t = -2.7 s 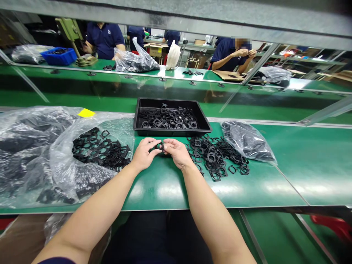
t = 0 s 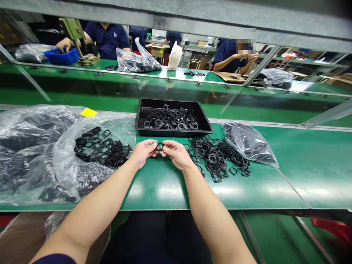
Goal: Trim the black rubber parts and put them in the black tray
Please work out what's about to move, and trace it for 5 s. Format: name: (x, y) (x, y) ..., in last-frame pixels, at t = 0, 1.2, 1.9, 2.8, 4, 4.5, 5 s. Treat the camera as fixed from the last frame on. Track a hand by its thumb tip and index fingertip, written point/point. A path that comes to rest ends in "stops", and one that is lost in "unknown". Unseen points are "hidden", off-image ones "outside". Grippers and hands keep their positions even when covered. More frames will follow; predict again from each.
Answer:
left hand: (158, 144)/(157, 142) (160, 146)/(163, 145) (161, 147)/(163, 148) (159, 146)/(162, 142) (160, 146)/(163, 144) (160, 144)/(163, 145) (160, 147)/(159, 142)

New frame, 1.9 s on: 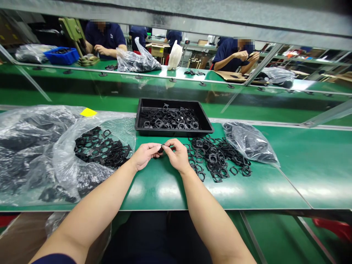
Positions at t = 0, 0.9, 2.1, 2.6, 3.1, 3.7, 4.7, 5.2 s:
right hand: (164, 146)/(165, 147) (165, 145)/(166, 146) (166, 144)/(167, 139) (165, 143)/(163, 142) (164, 146)/(164, 146) stops

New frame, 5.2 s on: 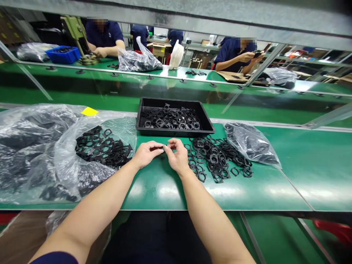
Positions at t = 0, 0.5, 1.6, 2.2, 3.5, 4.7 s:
black plastic ring frame: hidden hidden hidden hidden (132, 141) (151, 148)
black rubber ring: hidden hidden hidden hidden (173, 143) (164, 145)
left hand: (163, 151)/(165, 147) (160, 148)/(161, 143) (162, 148)/(154, 143) (158, 143)/(155, 140) (140, 145)/(139, 139) (151, 139)/(156, 140)
right hand: (166, 145)/(166, 145) (165, 145)/(166, 143) (163, 148)/(166, 149) (180, 136)/(182, 134) (173, 142)/(172, 139) (164, 148)/(166, 141)

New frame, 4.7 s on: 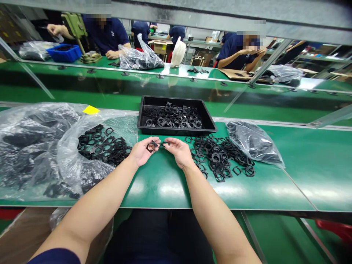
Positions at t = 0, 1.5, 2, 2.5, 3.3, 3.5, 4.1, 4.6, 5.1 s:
black plastic ring frame: (152, 147) (159, 148) (159, 149) (160, 148) stops
left hand: (153, 138)/(158, 138) (164, 153)/(165, 142) (165, 154)/(166, 143) (166, 154)/(165, 143) (163, 146)/(159, 138) (160, 142)/(158, 144) (160, 143)/(158, 143) (160, 142)/(157, 144) (159, 142)/(156, 140)

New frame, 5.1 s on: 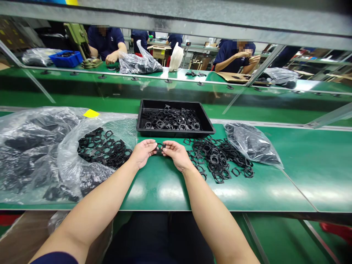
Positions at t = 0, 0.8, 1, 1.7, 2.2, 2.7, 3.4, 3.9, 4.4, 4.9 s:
left hand: (157, 144)/(154, 142) (158, 142)/(159, 144) (160, 146)/(161, 146) (161, 149)/(160, 144) (161, 151)/(162, 147) (162, 148)/(162, 144) stops

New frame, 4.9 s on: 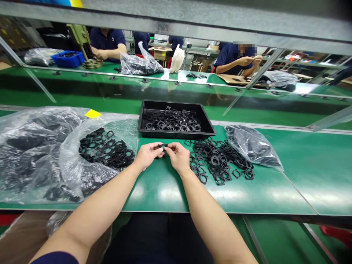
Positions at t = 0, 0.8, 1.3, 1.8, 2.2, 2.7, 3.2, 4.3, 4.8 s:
left hand: (164, 149)/(163, 144) (164, 149)/(162, 147) (164, 149)/(161, 147) (165, 153)/(162, 152) (159, 151)/(161, 149) (161, 149)/(157, 142) (161, 150)/(157, 143) (157, 145)/(155, 142) (161, 153)/(161, 150)
right hand: (166, 147)/(168, 146) (167, 146)/(168, 142) (167, 147)/(166, 148) (167, 146)/(168, 147) (164, 147)/(165, 149) (165, 150)/(166, 148) (164, 151)/(165, 149) (180, 147)/(179, 144) (179, 148)/(178, 144)

